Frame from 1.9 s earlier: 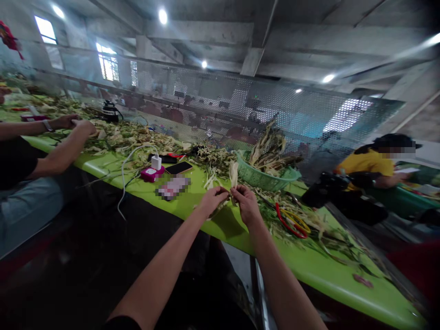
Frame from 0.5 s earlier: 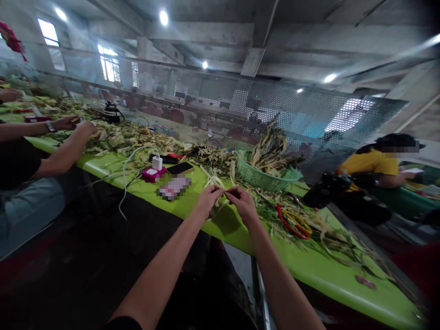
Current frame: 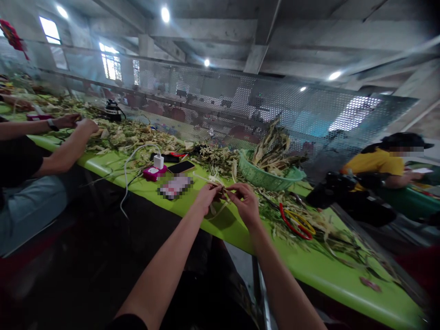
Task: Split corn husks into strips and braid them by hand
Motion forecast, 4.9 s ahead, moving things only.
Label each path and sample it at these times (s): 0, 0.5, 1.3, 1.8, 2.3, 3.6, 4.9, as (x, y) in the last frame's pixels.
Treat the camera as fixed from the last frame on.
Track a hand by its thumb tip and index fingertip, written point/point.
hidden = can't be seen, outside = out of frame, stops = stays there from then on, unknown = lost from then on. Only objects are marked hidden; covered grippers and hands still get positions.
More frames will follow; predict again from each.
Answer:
left hand: (224, 185)/(221, 187) (224, 185)/(220, 187) (233, 194)/(229, 193) (235, 198)/(229, 195) (227, 190)/(225, 190) (227, 190)/(230, 193) (229, 202)/(228, 204)
right hand: (228, 192)/(227, 190) (218, 205)/(209, 204) (236, 188)/(236, 189) (235, 188)/(236, 191) (233, 188)/(232, 191) (241, 186)/(241, 188) (225, 196)/(228, 195)

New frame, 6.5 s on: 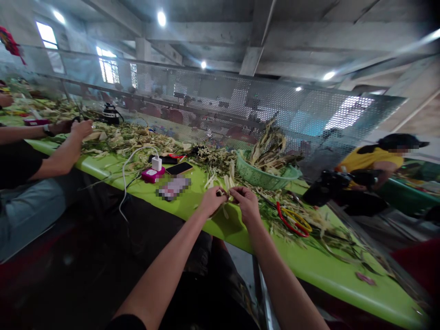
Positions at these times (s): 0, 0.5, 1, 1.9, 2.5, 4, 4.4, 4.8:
left hand: (228, 197)/(225, 195) (224, 194)/(221, 192) (223, 193)/(221, 188) (224, 194)/(222, 190) (224, 190)/(224, 191) (223, 187)/(227, 192) (226, 193)/(229, 196) (232, 195)/(236, 194)
right hand: (230, 189)/(232, 191) (228, 191)/(229, 189) (229, 194)/(229, 196) (227, 192)/(225, 190) (226, 193)/(223, 188) (234, 189)/(237, 181) (233, 189)/(232, 189) (240, 186)/(242, 189)

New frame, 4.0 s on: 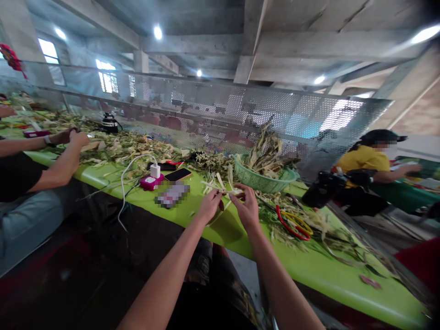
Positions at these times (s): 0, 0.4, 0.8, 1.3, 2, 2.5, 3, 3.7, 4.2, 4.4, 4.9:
left hand: (221, 193)/(225, 197) (225, 198)/(228, 202) (231, 200)/(235, 199) (221, 193)/(224, 197) (228, 198)/(229, 201) (229, 199)/(229, 201) (229, 203)/(228, 204) (222, 193)/(225, 197) (227, 197)/(230, 198) (228, 195)/(229, 198) (232, 201)/(232, 205)
right hand: (232, 194)/(235, 186) (231, 194)/(231, 194) (238, 190)/(240, 194) (229, 195)/(230, 196) (231, 193)/(231, 196) (233, 192)/(236, 192) (226, 197)/(226, 198) (231, 193)/(229, 193) (235, 193)/(234, 192) (232, 193)/(230, 194) (233, 194)/(234, 195)

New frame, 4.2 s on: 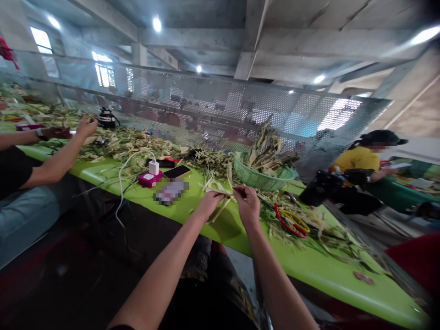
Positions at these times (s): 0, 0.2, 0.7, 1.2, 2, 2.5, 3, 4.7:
braid of pale corn husk strips: (229, 195) (227, 194) (229, 196) (222, 192) (225, 193) (227, 195) (230, 194) (217, 193)
right hand: (235, 190)/(234, 189) (232, 191)/(230, 192) (232, 191)/(234, 193) (227, 192)/(227, 193) (228, 192)/(228, 195) (230, 191)/(231, 194) (233, 190)/(234, 191) (218, 202)/(222, 203)

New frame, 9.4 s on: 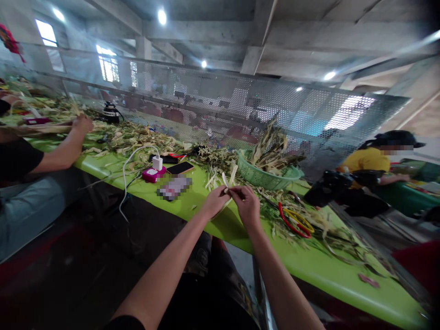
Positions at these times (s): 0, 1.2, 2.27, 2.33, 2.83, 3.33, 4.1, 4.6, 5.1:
left hand: (231, 195)/(232, 195) (229, 191)/(228, 196) (228, 194)/(225, 192) stops

